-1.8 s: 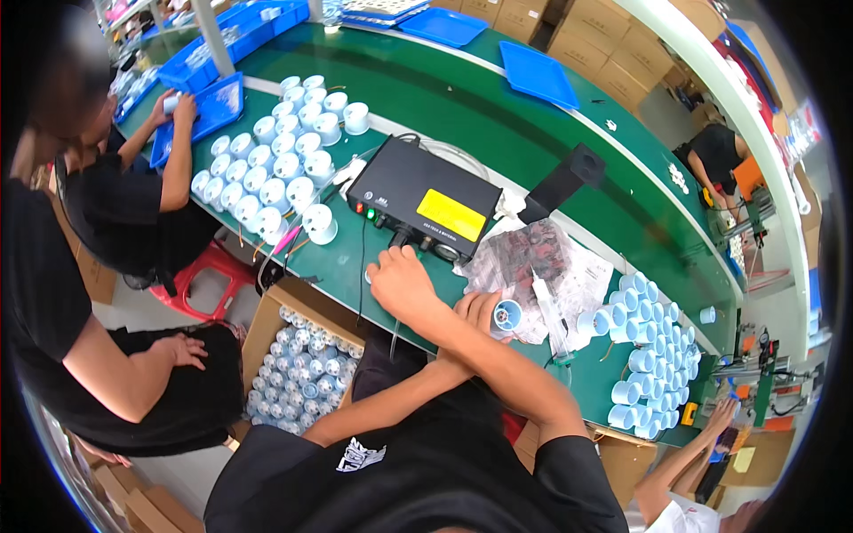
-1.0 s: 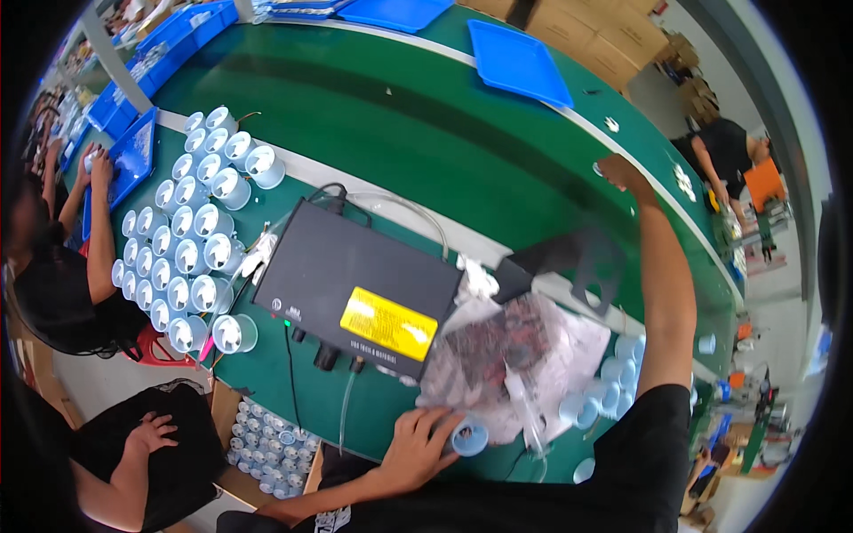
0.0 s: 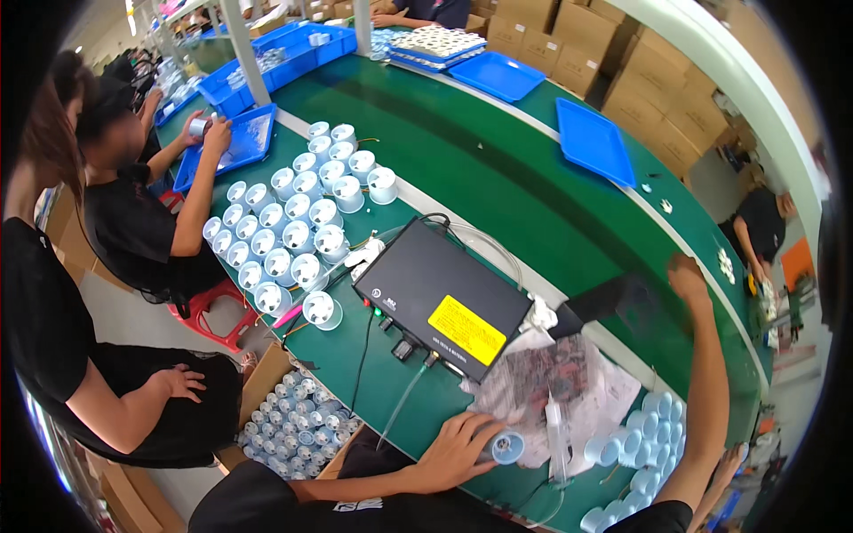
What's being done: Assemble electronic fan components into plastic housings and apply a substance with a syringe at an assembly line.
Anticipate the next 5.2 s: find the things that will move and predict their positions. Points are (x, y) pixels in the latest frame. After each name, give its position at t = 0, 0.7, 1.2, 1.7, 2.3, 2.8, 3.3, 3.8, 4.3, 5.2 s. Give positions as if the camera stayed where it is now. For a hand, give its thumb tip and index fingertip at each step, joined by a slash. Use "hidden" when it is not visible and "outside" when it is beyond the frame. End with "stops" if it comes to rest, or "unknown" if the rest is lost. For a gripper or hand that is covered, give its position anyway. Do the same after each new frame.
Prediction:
blue tray of white fan impellers on newspaper: hidden (795, 342) (795, 342) (795, 342) (753, 265) (766, 286) (760, 357) (712, 452) (608, 487) (453, 479)
left hand: (492, 462)/(502, 424) (480, 438)/(483, 401) (458, 420)/(454, 424) (454, 430)/(451, 431) (466, 440)/(470, 437) (458, 433)/(461, 432) (463, 425)/(463, 423) (454, 418)/(460, 407) (542, 389)/(564, 400) (361, 344)/(385, 356)
right hand: (665, 264)/(671, 267) (491, 473)/(492, 481) (691, 362)/(680, 352) (746, 270)/(724, 268) (758, 295)/(753, 286) (756, 311)/(754, 300) (755, 372)/(753, 350) (707, 506)/(709, 476) outside (571, 498)/(548, 464)

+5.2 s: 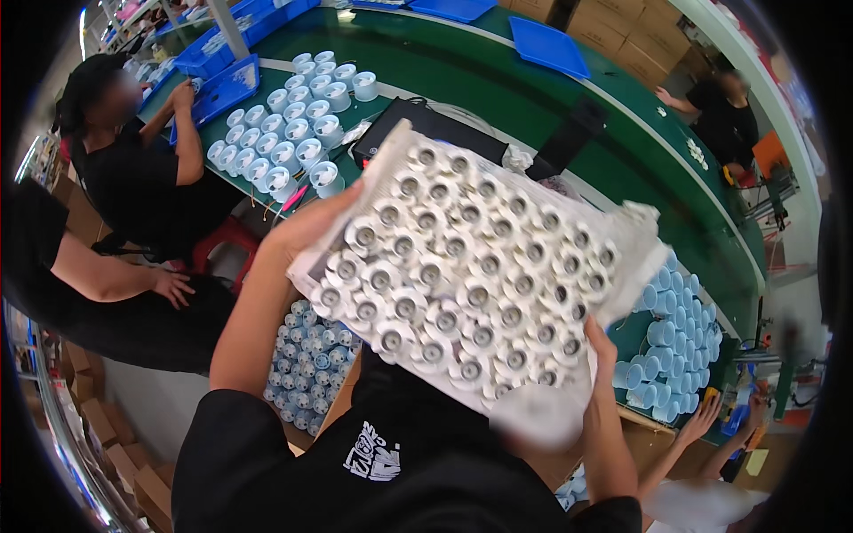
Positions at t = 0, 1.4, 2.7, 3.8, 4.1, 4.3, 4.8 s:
blue tray of white fan impellers on newspaper: (467, 273) (440, 139) stops
white fan impeller: hidden (464, 208) (464, 202) (484, 197) (484, 197) (484, 197) (494, 202)
white fan impeller: hidden (437, 193) (439, 189) (462, 183) stops
left hand: (363, 183)/(385, 205) (358, 93)/(365, 105) (364, 82)/(372, 97) (480, 308)/(472, 265) (495, 317)/(485, 273) (502, 303)/(490, 252) (509, 300)/(503, 258)
right hand: (589, 318)/(557, 296) (514, 142)/(493, 141) (513, 142)/(498, 142) (579, 367)/(571, 357) (548, 305)/(537, 297) (526, 238)/(526, 226) (509, 239)/(501, 219)

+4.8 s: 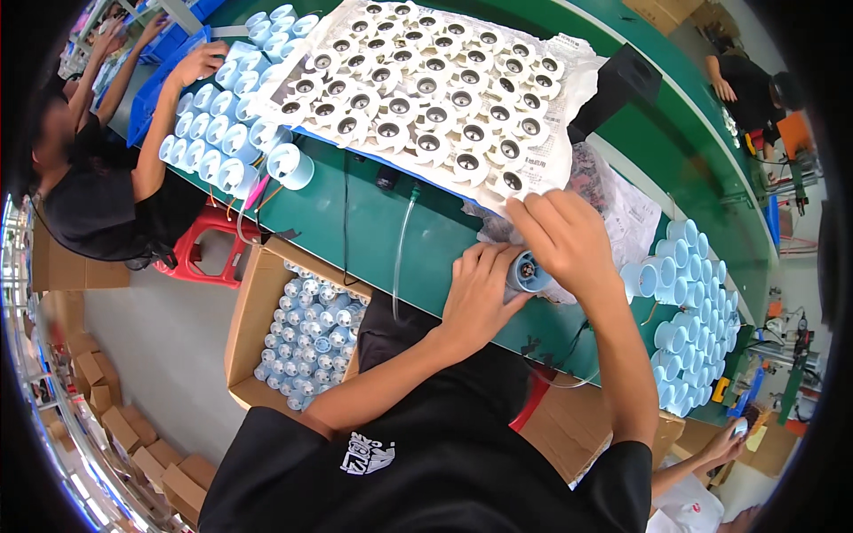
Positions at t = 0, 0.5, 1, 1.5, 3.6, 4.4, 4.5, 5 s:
light blue fan housing: hidden hidden hidden hidden (602, 268) (576, 355) (547, 307) (530, 292)
clear dispensing syringe with hose: (582, 255) (582, 255) (582, 255) (582, 255) (582, 255) (598, 306) (617, 324) (610, 346)
white fan impeller: (509, 184) (531, 272) (528, 273) (536, 278) hidden hidden hidden hidden
left hand: (524, 295)/(518, 248) (519, 299)/(517, 251) (518, 300)/(517, 251) (532, 305)/(538, 275) (600, 293)/(597, 252) (571, 381)/(593, 327) (550, 337)/(561, 287) (529, 313)/(538, 269)
right hand: (529, 231)/(518, 207) (545, 280)/(546, 280) (550, 282)/(554, 279) (600, 292)/(588, 317) (575, 332)/(570, 305) (675, 368)/(677, 338) (633, 341)/(635, 305) (607, 341)/(599, 314)

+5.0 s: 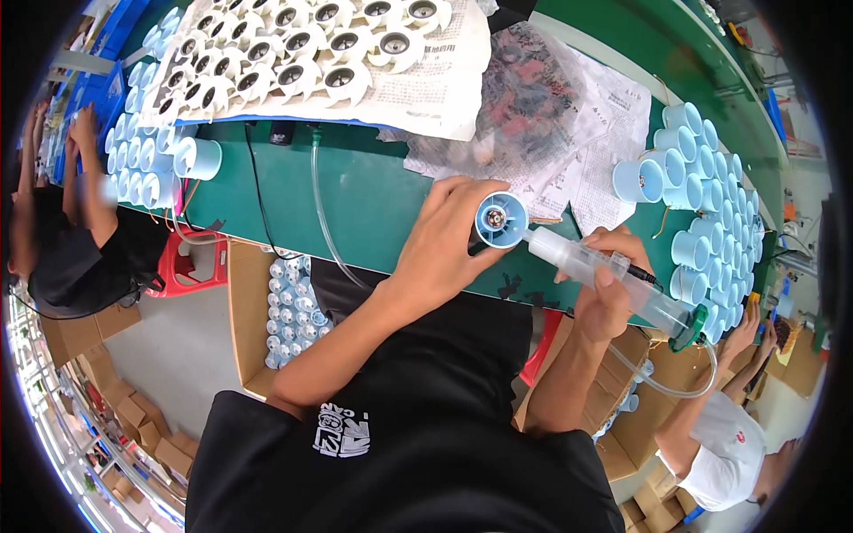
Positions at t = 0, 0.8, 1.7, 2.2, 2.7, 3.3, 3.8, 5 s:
light blue fan housing: (500, 220) (504, 221) (510, 224) (504, 216) (498, 208) (497, 220) (492, 239) (137, 35)
clear dispensing syringe with hose: (613, 280) (601, 277) (580, 200) (568, 199) stops
white fan impeller: (341, 80) (341, 80) (341, 80) (342, 82) (456, 121) (497, 217) (486, 237) hidden
left hand: (505, 246)/(503, 188) (504, 248)/(507, 189) (505, 253)/(501, 186) (510, 245)/(501, 184) (501, 237)/(490, 177) (496, 246)/(496, 183) (501, 273)/(493, 219) (148, 28)/(129, 36)
right hand: (608, 274)/(594, 236) (596, 269)/(583, 235) (617, 226)/(586, 215) (366, 137)/(339, 111) (490, 128)/(498, 124) (529, 217)/(532, 205) (586, 234)/(576, 264) (515, 248)/(515, 274)

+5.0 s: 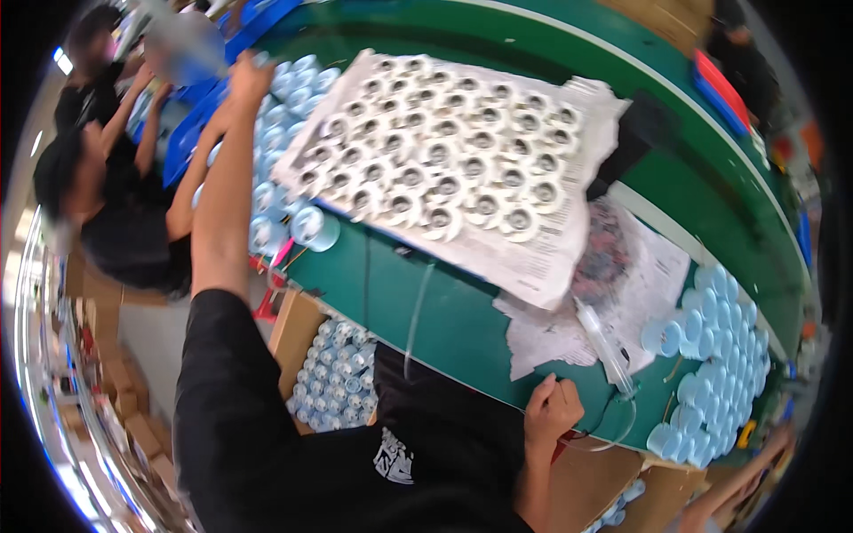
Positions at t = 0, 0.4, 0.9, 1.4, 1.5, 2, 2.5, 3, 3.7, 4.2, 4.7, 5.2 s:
light blue fan housing: (665, 441) (665, 441) (665, 441) (665, 441) (662, 447) (589, 389) (585, 359) (562, 406) (561, 371) (564, 372) (561, 372) (534, 361)
clear dispensing syringe with hose: (604, 346) (604, 346) (604, 346) (604, 346) (604, 346) (604, 346) (604, 346) (629, 392) (622, 423) (621, 426) (618, 425) (615, 382)
left hand: (273, 61)/(251, 58) (275, 53)/(256, 46) (264, 91)/(256, 75) (189, 82)/(207, 75) (246, 69)/(249, 58) (575, 404)/(613, 379) (596, 386)/(605, 350) (561, 428)/(586, 384) (556, 386)/(572, 346) (554, 388)/(575, 348) (550, 386)/(572, 346) (541, 378)/(552, 337)
right hand: (552, 376)/(547, 396) (561, 373)/(555, 394) (551, 379)/(547, 399) (658, 450)/(659, 455) (654, 461)/(658, 464) (590, 409)/(586, 417) (593, 393)/(596, 369) (651, 413)/(646, 380) (637, 441)/(626, 399) (632, 441)/(623, 401) (627, 440)/(623, 398) (628, 391)/(619, 383)

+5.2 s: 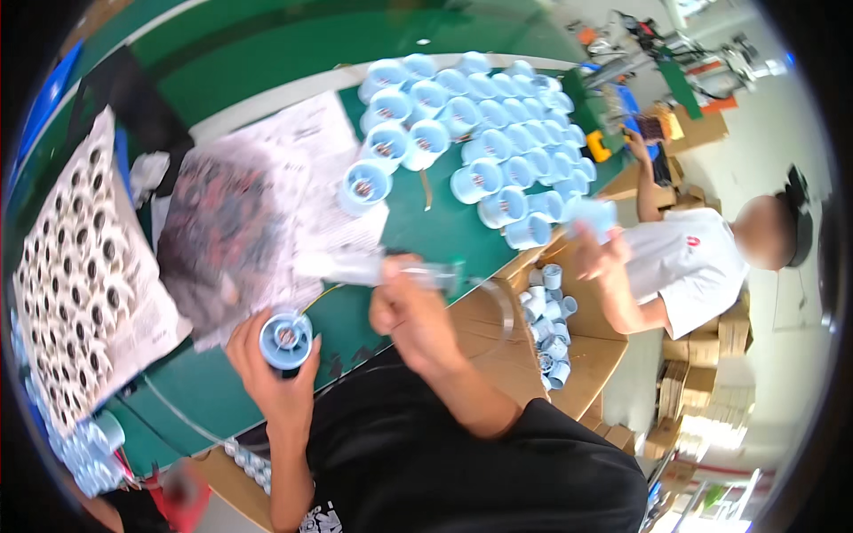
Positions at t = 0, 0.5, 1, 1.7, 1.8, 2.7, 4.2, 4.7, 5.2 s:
light blue fan housing: (285, 341) (315, 338) (312, 333) (307, 335) (307, 335) (312, 329) (307, 335) (304, 334) (262, 480)
clear dispensing syringe with hose: (377, 270) (338, 266) stops
white fan impeller: (115, 295) (115, 295) (122, 296) (123, 284) (122, 285) (124, 288) (285, 351) (291, 346) (258, 486)
left hand: (311, 344)/(265, 313) (335, 353)/(294, 312) (328, 349)/(289, 313) unknown
right hand: (392, 268)/(382, 266) (392, 286)/(362, 302) (158, 318)/(146, 314) (164, 305)/(163, 300) (162, 311)/(161, 305) (171, 288)/(151, 293) (310, 357)/(308, 353) (316, 329)/(317, 330) (358, 283)/(359, 281)

